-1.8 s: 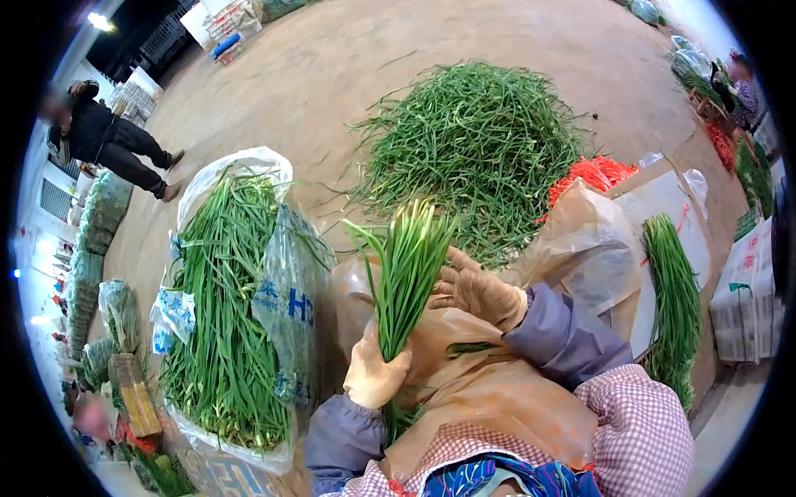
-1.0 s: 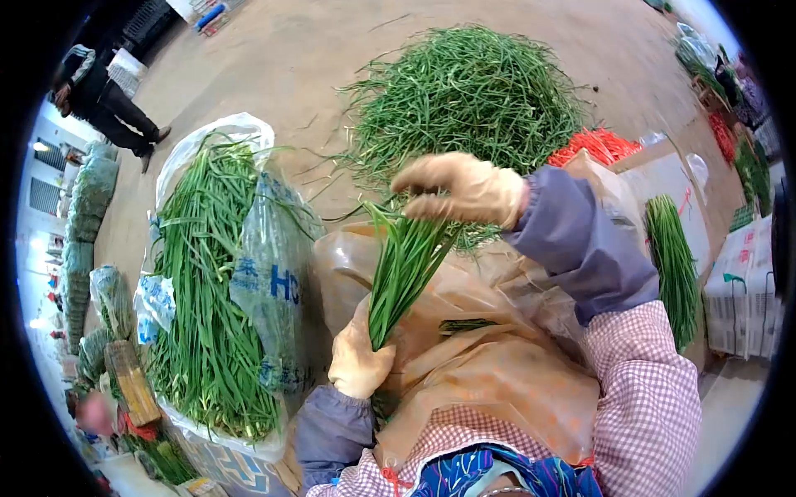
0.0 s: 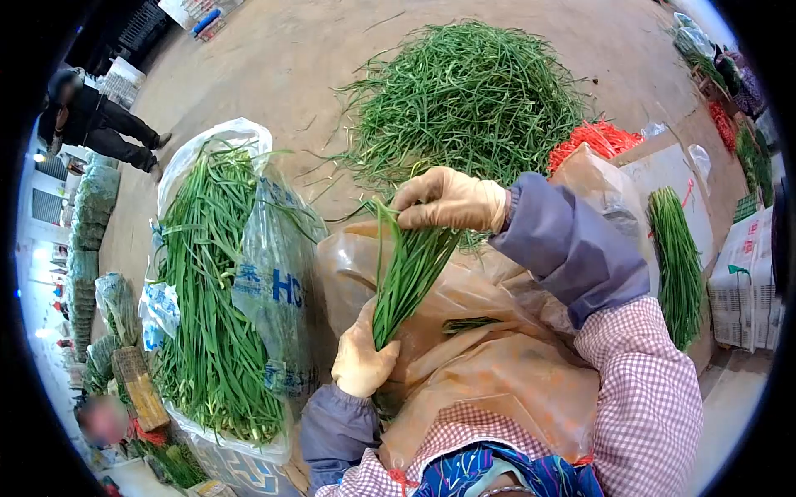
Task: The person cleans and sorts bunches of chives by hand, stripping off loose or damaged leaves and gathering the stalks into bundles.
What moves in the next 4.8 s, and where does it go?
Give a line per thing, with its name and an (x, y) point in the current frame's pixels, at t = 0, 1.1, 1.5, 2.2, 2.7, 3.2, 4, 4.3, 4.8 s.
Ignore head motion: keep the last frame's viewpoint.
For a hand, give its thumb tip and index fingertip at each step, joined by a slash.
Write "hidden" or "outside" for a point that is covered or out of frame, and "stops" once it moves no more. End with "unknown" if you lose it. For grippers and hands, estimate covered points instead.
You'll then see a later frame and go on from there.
bunch of green chives: (403, 286) (395, 268) (418, 292) (425, 314) (412, 313) (408, 312) (399, 313) (403, 313) (405, 305)
left hand: (393, 338)/(383, 294) (391, 325)/(369, 276) (431, 353)/(387, 288) (446, 333)/(445, 303) (435, 326)/(433, 308) (433, 327)/(426, 298) (415, 327)/(422, 288) (419, 326)/(423, 300) (425, 323)/(423, 289)
right hand: (406, 230)/(396, 219) (451, 254)/(443, 208) (419, 224)/(399, 222) (471, 226)/(458, 233) (514, 174)/(505, 171) (436, 250)/(442, 241) (419, 250)/(412, 245) (429, 262)/(423, 238) (530, 324)/(508, 321)

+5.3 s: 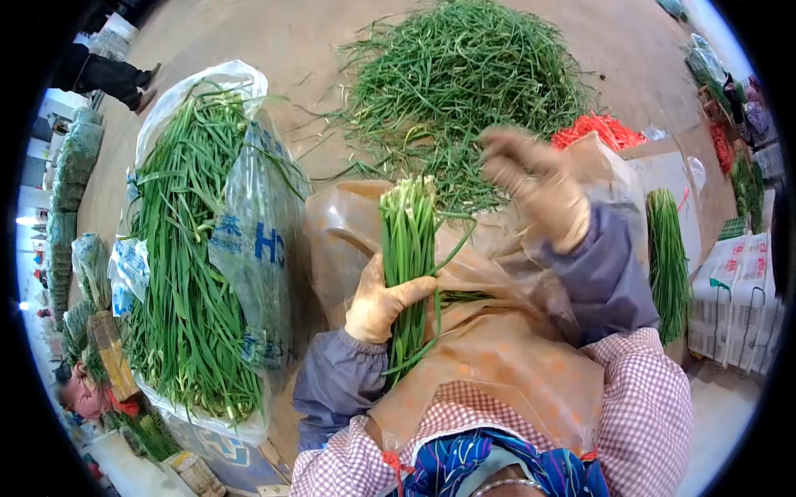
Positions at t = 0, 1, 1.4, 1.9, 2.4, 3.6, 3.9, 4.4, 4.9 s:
bunch of green chives: (409, 267) (419, 277) (418, 273) (439, 265) (456, 263) (447, 259) (518, 203) (538, 206) (540, 216)
left hand: (434, 281)/(424, 250) (443, 287)/(436, 264) (439, 287)/(436, 264) (456, 265)/(467, 251) (459, 258)/(475, 240) (451, 252)/(473, 239) (452, 312)/(460, 269) (477, 235)/(467, 232) (509, 241)/(510, 245)
right hand: (492, 165)/(491, 134) (419, 232)/(407, 219) (501, 87)/(504, 75) (455, 166)/(412, 155) (518, 172)/(510, 143) (457, 158)/(431, 147) (593, 71)/(588, 81) (617, 100)/(604, 90) (614, 109)/(604, 98)

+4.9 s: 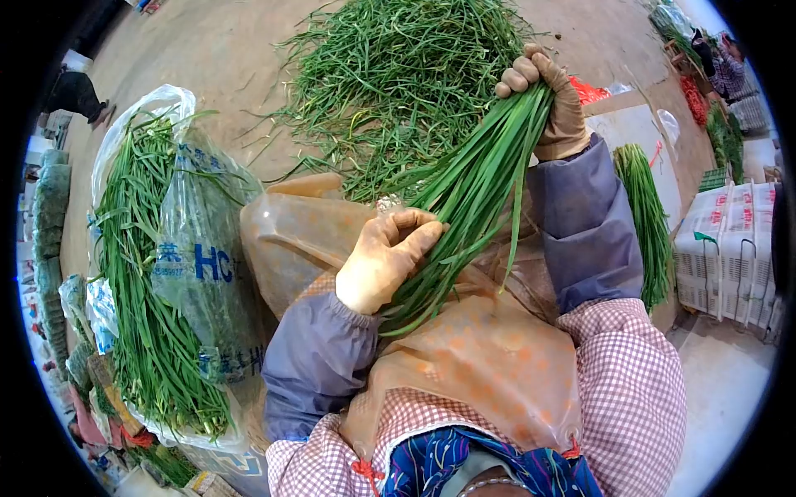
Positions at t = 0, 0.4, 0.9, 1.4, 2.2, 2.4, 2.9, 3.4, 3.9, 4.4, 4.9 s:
bunch of green chives: (475, 193) (461, 193) (461, 177) (451, 195) (476, 204) (475, 211) (448, 195) (445, 169) (445, 167) (469, 165) (743, 211)
single chive leaf: hidden hidden hidden hidden (416, 128) (349, 48) hidden hidden hidden hidden hidden
left hand: (438, 227)/(443, 230) (377, 185)/(388, 185) (465, 261)/(440, 248) (297, 185)/(332, 184) (411, 94)/(428, 97) (347, 30)/(365, 21) (467, 172)/(463, 138) (414, 207)/(405, 196) (437, 198)/(432, 210) (495, 175)/(470, 100) (477, 229)/(483, 201)
right hand: (550, 60)/(536, 49) (526, 59)/(522, 57) (513, 62)/(512, 62) (501, 71)/(501, 72) (473, 98)/(449, 92) (483, 118)/(438, 98) (511, 63)/(506, 69) (517, 62)/(510, 69) (505, 67)/(501, 77) (492, 61)/(492, 67) unknown

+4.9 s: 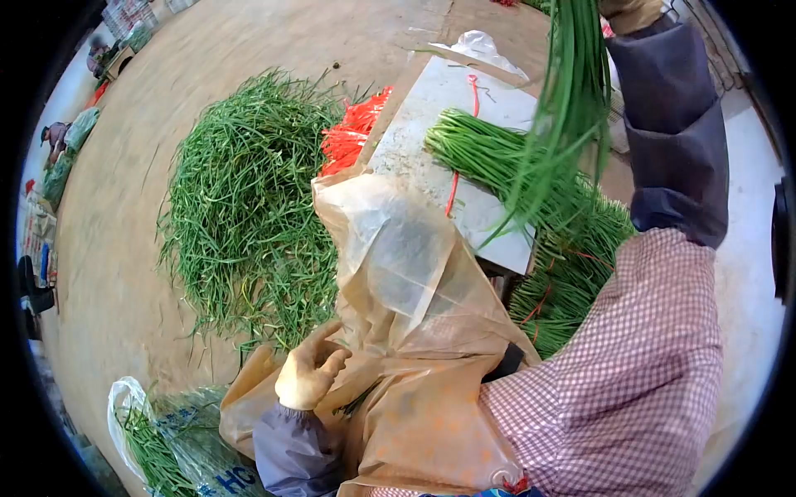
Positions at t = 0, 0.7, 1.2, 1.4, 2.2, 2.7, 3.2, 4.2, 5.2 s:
bunch of green chives: hidden hidden hidden hidden outside outside outside outside (258, 432)
left hand: (343, 356)/(336, 326) outside/(195, 469) (135, 443)/(122, 444) (144, 449)/(138, 451) (135, 474)/(124, 465) unknown
right hand: outside (372, 105)/(361, 74) (130, 414)/(131, 413) (135, 407)/(137, 408) (121, 394)/(123, 396) (111, 469)/(100, 444) unknown

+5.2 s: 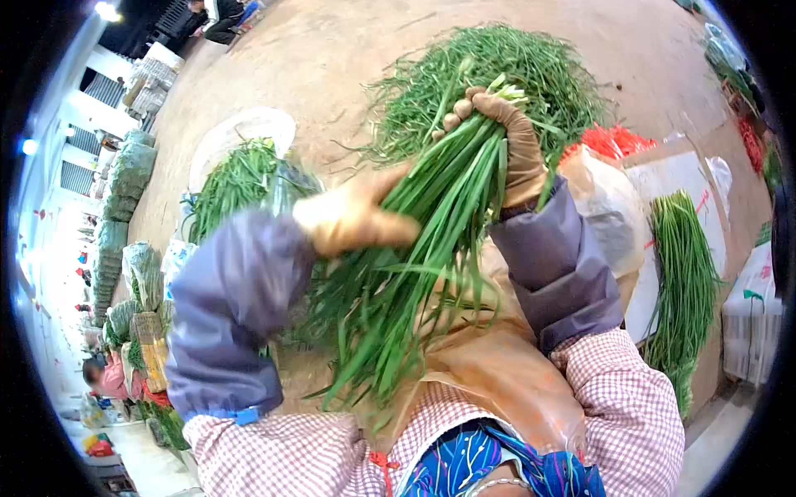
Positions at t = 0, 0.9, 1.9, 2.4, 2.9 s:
bunch of green chives: (429, 230) (431, 240) (436, 224) (395, 219) (358, 279)
left hand: (416, 244)/(420, 183) (414, 249)/(437, 238) (453, 201)/(450, 208) (403, 276)/(401, 250) (358, 331)/(346, 291)
right hand: (482, 99)/(472, 92) (452, 147)/(432, 159) (442, 180)/(432, 185) (433, 124)/(419, 122) (409, 179)/(398, 133)

